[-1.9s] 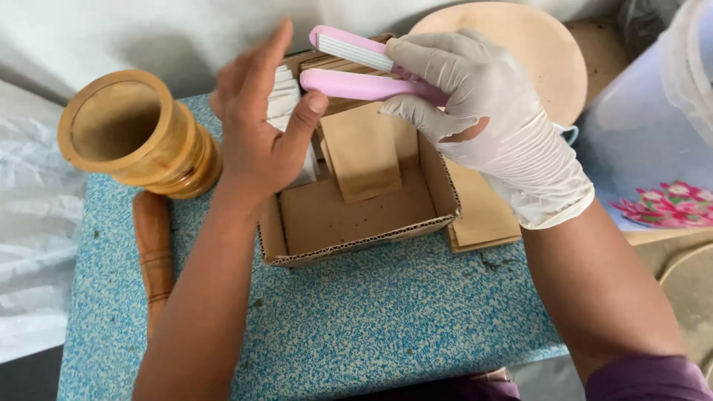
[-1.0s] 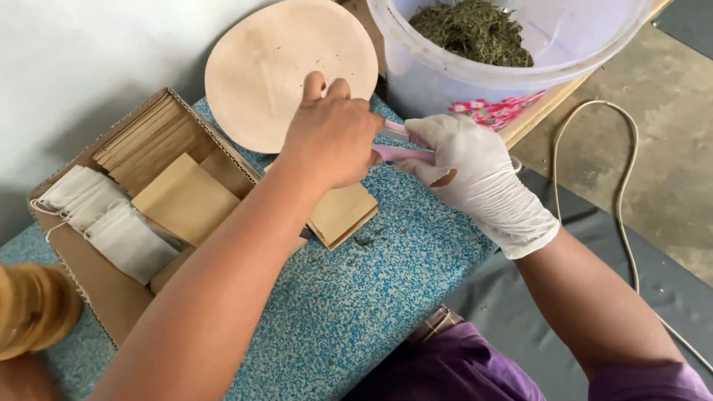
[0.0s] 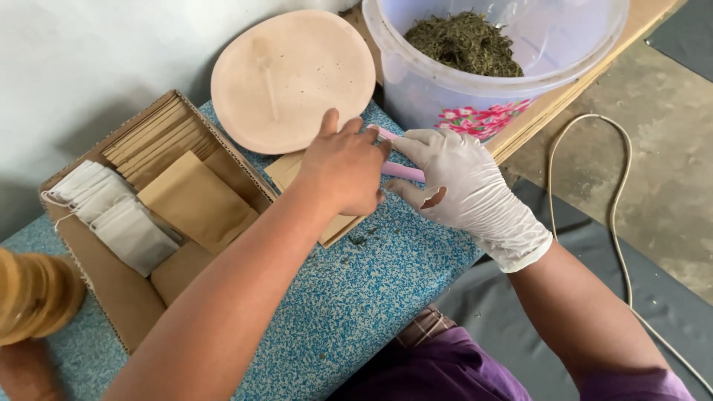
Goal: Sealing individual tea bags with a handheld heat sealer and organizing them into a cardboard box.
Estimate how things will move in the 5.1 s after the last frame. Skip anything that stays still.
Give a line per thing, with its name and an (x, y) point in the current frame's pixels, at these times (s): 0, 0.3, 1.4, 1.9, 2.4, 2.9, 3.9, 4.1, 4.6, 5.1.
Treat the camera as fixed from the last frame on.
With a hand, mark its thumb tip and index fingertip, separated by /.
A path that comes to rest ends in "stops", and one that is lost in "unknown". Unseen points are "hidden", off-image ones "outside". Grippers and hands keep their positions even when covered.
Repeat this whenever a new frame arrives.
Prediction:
pink handheld heat sealer: (414, 167) (361, 153) stops
brown paper envelope: (197, 202) (197, 202) (193, 207) (140, 195) (177, 206) (184, 204) (195, 210) (193, 211) (201, 218) (201, 218)
left hand: (380, 194)/(387, 144) (321, 177)/(324, 124) (168, 232)/(119, 191) (137, 226)/(113, 201) (147, 217)/(150, 217) (157, 218)/(143, 197) (166, 227)/(140, 202) (164, 228)/(133, 205) (116, 247)/(108, 231) (88, 254)/(103, 247)
right hand: (390, 188)/(386, 137) (346, 162)/(342, 124) (181, 193)/(137, 164) (138, 180)/(108, 155) (194, 195)/(139, 166) (210, 183)/(200, 173) (201, 193)/(182, 162) (195, 195)/(160, 164) (163, 214)/(146, 189) (164, 222)/(145, 200)

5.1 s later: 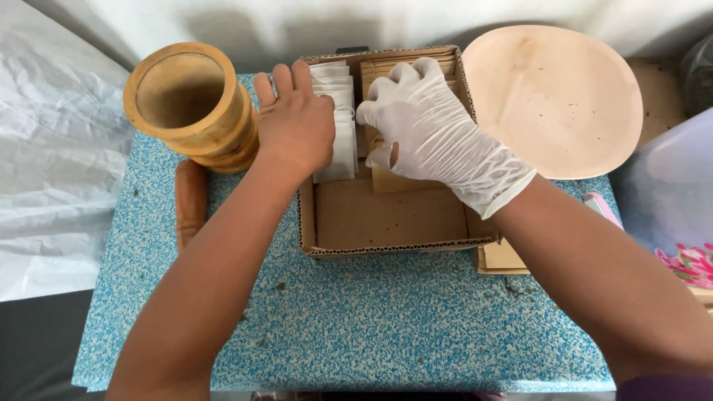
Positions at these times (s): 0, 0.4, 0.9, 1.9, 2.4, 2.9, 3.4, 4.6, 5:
white tea bag: (338, 153) (338, 153) (340, 144) (370, 114) (425, 165) (410, 162) (412, 171) (415, 176) (418, 172)
left hand: (303, 138)/(314, 139) (296, 130)/(319, 139) (291, 125)/(311, 132) (356, 109)/(354, 100) (399, 153)/(397, 140) (392, 149)/(390, 141) (376, 162)/(382, 130) (385, 166)/(389, 142) (451, 142)/(454, 136)
right hand: (379, 155)/(376, 126) (349, 155)/(363, 121) (352, 135)/(356, 128) (390, 101)/(401, 99) (452, 154)/(449, 155) (443, 160)/(439, 153) (443, 159)/(441, 151) (430, 167)/(434, 137) (485, 161)/(492, 103)

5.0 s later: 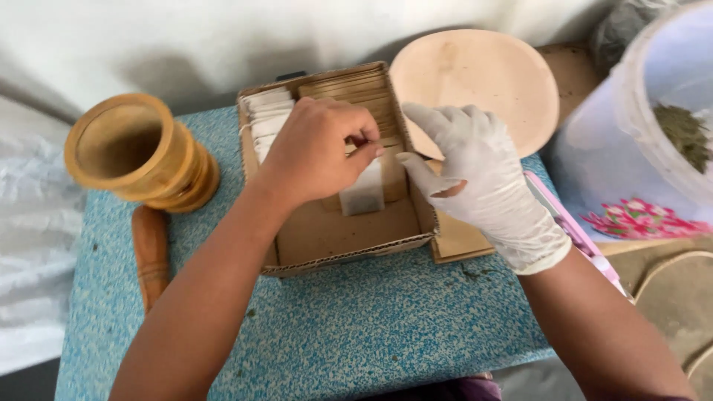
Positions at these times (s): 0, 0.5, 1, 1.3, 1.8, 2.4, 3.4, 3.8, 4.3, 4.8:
pink handheld heat sealer: (574, 234) (567, 216) (577, 227) (579, 196) (399, 136) (374, 142) (360, 151) (355, 154) stops
white tea bag: (361, 186) (361, 186) (361, 186) (361, 186) (361, 186) (361, 186) (331, 170) stops
left hand: (374, 150)/(374, 144) (530, 217)/(542, 190) (532, 213)/(548, 197) (514, 189)/(539, 157) (323, 177)/(300, 138) (340, 181)/(330, 171) (305, 153)/(271, 144) (311, 163)/(282, 136) (309, 162)/(278, 146) (310, 161)/(277, 150)
right hand: (412, 161)/(403, 109) (546, 224)/(565, 200) (543, 239)/(563, 213) (532, 205)/(554, 164) (386, 146)/(382, 111) (372, 135)/(368, 107) (366, 144)/(355, 125) (356, 148)/(351, 127) stops

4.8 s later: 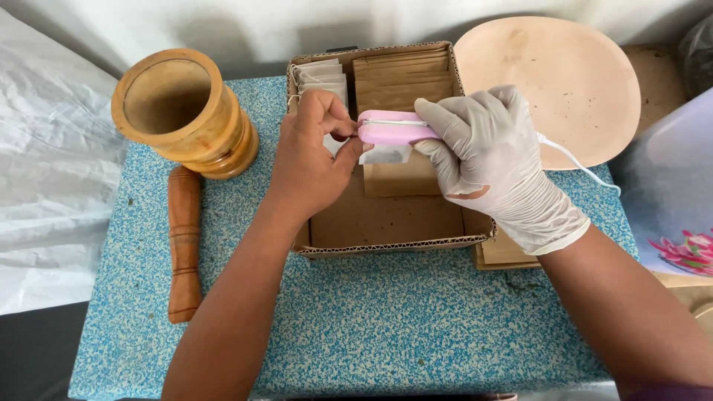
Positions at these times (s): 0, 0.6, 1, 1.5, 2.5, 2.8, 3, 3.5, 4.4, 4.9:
left hand: (368, 139)/(337, 121) (369, 143)/(343, 120) (378, 144)/(367, 114) (375, 138)/(360, 117) (373, 139)/(360, 117) (374, 143)/(367, 122) (375, 141)/(363, 122) (371, 135)/(359, 115) stops
right hand: (421, 134)/(420, 104) (421, 137)/(418, 106) (413, 139)/(408, 107) (386, 148)/(381, 84) (401, 134)/(417, 127) (402, 139)/(417, 130) (402, 141)/(408, 115) (396, 146)/(392, 83) (394, 152)/(390, 87) (389, 160)/(391, 87)

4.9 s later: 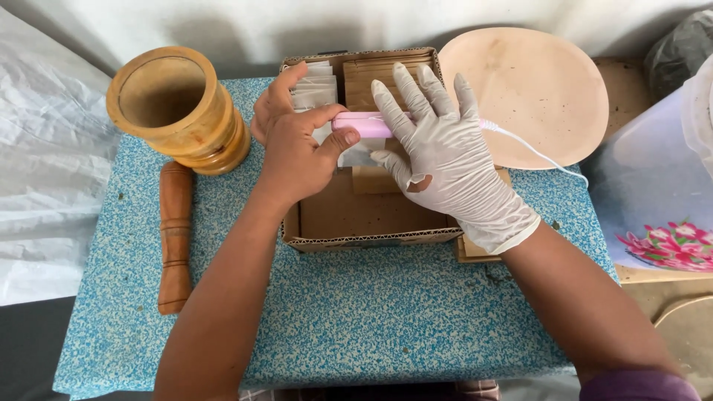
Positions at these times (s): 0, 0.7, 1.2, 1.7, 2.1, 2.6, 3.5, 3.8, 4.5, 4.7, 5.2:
pink handheld heat sealer: (407, 125) (407, 124) (406, 124) (406, 125) (397, 114) (392, 112) (397, 115) stops
white tea bag: (361, 149) (362, 150) (361, 151) (361, 150) (351, 139) (348, 138) (350, 142) stops
left hand: (359, 133)/(348, 115) (361, 133)/(348, 114) (360, 133)/(350, 116) (360, 133)/(348, 115) (344, 116)/(339, 103) (342, 116)/(333, 101) (346, 122)/(338, 105) stops
right hand: (375, 155)/(377, 86) (377, 153)/(377, 87) (377, 153)/(377, 87) (378, 153)/(376, 87) (385, 142)/(390, 74) (383, 146)/(384, 81) (395, 131)/(395, 87) (403, 128)/(402, 107) (399, 139)/(398, 112) (399, 144)/(392, 95) (392, 137)/(391, 94)

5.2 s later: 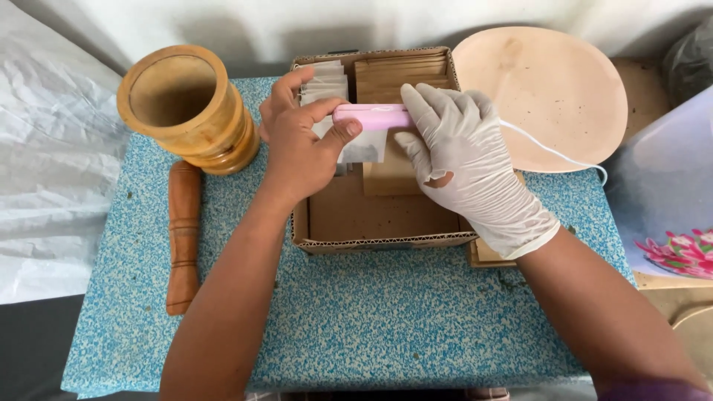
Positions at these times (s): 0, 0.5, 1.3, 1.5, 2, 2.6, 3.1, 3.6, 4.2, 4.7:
pink handheld heat sealer: (410, 117) (411, 119) (413, 120) (414, 121) (415, 122) (419, 127) (422, 131) (430, 132) stops
white tea bag: (363, 144) (364, 145) (367, 144) (367, 144) (367, 144) (373, 149) (377, 154) (384, 158) stops
left hand: (360, 124)/(350, 105) (360, 127)/(350, 106) (360, 122)/(351, 105) (362, 123)/(349, 106) (360, 121)/(352, 107) (366, 129)/(355, 112) (371, 135)/(360, 118) (380, 141)/(372, 130) (380, 141)/(372, 133) (379, 139)/(368, 126)
right hand: (405, 138)/(405, 93) (409, 134)/(407, 97) (409, 128)/(408, 100) (407, 130)/(408, 103) (414, 126)/(411, 106) (404, 136)/(418, 97) (410, 128)/(422, 122) (411, 133)/(422, 117) (410, 128)/(420, 121) (416, 126)/(421, 118)

